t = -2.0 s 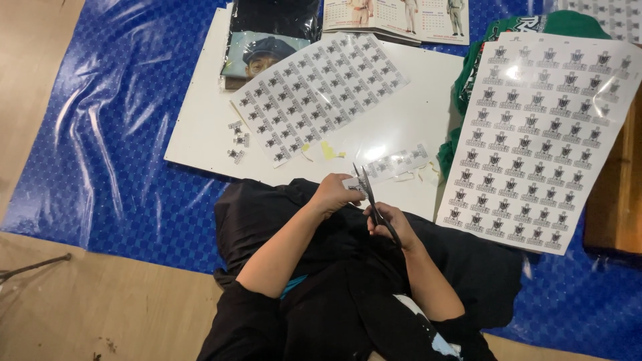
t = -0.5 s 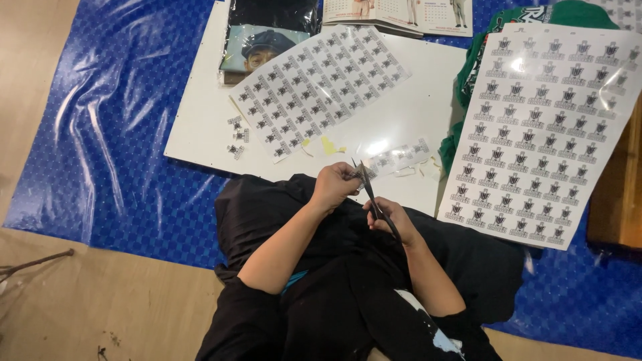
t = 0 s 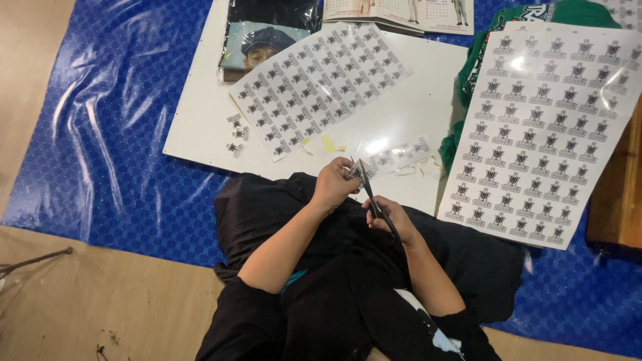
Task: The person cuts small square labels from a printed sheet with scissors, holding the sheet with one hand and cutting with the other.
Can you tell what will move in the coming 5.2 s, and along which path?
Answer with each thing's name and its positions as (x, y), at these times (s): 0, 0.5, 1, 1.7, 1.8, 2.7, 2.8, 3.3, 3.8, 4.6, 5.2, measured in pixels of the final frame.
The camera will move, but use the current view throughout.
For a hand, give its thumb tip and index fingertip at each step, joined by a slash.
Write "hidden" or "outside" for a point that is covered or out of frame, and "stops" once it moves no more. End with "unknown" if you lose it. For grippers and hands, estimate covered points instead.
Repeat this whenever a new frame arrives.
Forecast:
small printed label piece: (351, 171) (354, 173) (355, 173) (356, 174) (356, 174) (356, 175) (356, 175) (361, 179) (363, 179) stops
left hand: (356, 183)/(355, 171) (356, 183)/(355, 174) (355, 184)/(355, 176) (358, 185)/(356, 178) (358, 186)/(356, 177) (358, 187)/(356, 178) (358, 188)/(357, 180) (365, 188)/(365, 183) (363, 184)/(364, 183) (366, 190)/(367, 190) (374, 195)/(369, 200)
right hand: (370, 223)/(365, 207) (370, 224)/(364, 209) (370, 225)/(364, 209) (371, 224)/(365, 208) (372, 224)/(365, 208) (372, 226)/(365, 210) (371, 226)/(365, 209) (379, 223)/(367, 207) (380, 225)/(367, 208) (385, 226)/(366, 211) (379, 224)/(368, 204)

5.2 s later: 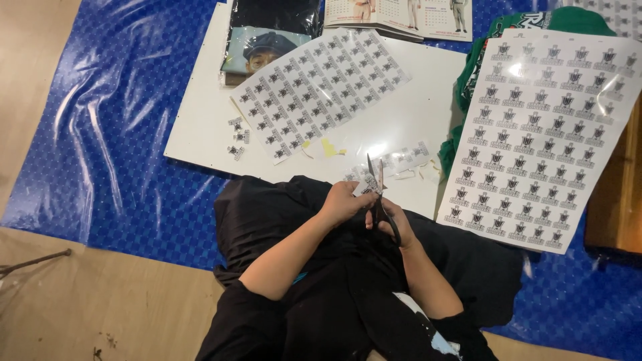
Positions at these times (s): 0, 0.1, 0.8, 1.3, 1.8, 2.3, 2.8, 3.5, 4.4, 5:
left hand: (373, 197)/(368, 202) (372, 190)/(367, 195) (371, 191)/(369, 194) (374, 195)/(371, 200) (372, 195)/(369, 197) (369, 191)/(366, 193) (363, 184)/(362, 186) (364, 186)/(363, 189) (363, 183)/(361, 185) (360, 181)/(359, 183)
right hand: (378, 226)/(367, 206) (379, 226)/(369, 206) (381, 224)/(370, 202) (380, 222)/(373, 195) (381, 224)/(373, 203) stops

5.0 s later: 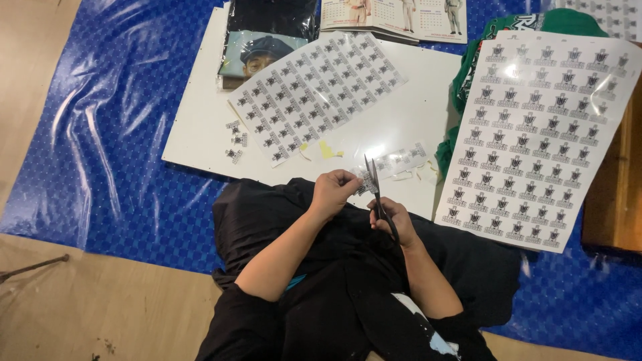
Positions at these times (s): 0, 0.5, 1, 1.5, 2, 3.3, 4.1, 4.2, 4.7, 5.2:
small printed label piece: (365, 183) (360, 184) (356, 185) stops
left hand: (358, 182)/(357, 184) (358, 179)/(358, 179) (363, 188)/(361, 190) (360, 191)/(360, 193) (359, 186)/(358, 187) (357, 193)/(357, 195) (355, 195)/(353, 198) (354, 195)/(353, 199) stops

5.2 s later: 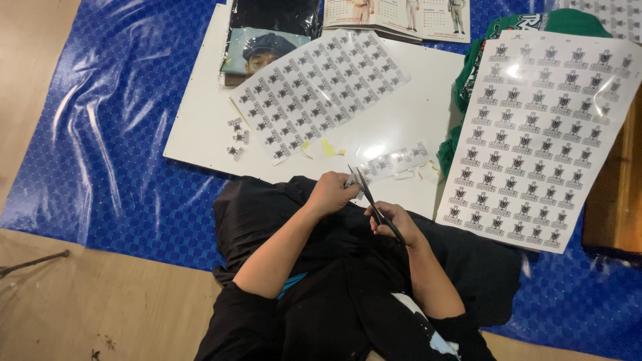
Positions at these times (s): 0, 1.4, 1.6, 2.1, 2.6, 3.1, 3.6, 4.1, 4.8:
small printed label piece: (354, 185) (355, 183) (355, 183) (355, 184) (356, 184) (356, 184) (355, 184) (358, 183) (369, 186)

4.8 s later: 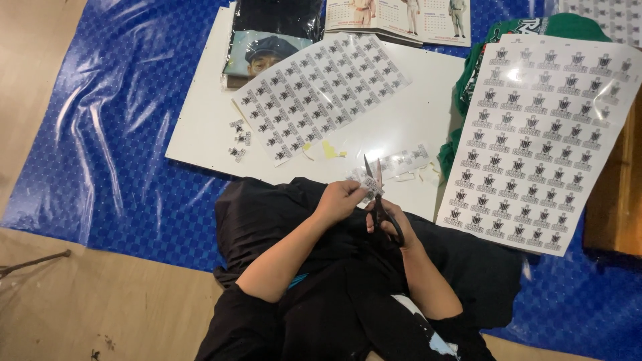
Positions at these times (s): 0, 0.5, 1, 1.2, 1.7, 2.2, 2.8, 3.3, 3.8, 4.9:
small printed label piece: (368, 188) (371, 194) (377, 197) (378, 197) (379, 198) (379, 198) (375, 193) (365, 185) (351, 182) (351, 182)
left hand: (362, 192)/(361, 198) (366, 195)/(361, 206) (373, 200)/(365, 211) (374, 201)/(367, 212) (381, 202)/(372, 214) (380, 203)/(373, 215) (370, 200)/(367, 203) (361, 182)/(356, 184) (352, 180)/(349, 177) (352, 180)/(350, 177)
right hand: (381, 226)/(368, 211) (378, 226)/(368, 205) (377, 225)/(369, 207) (375, 225)/(370, 210) (372, 229)/(370, 218) (372, 226)/(371, 214) (378, 225)/(374, 207) (373, 226)/(369, 209) (363, 221)/(358, 209) (360, 220)/(360, 209)

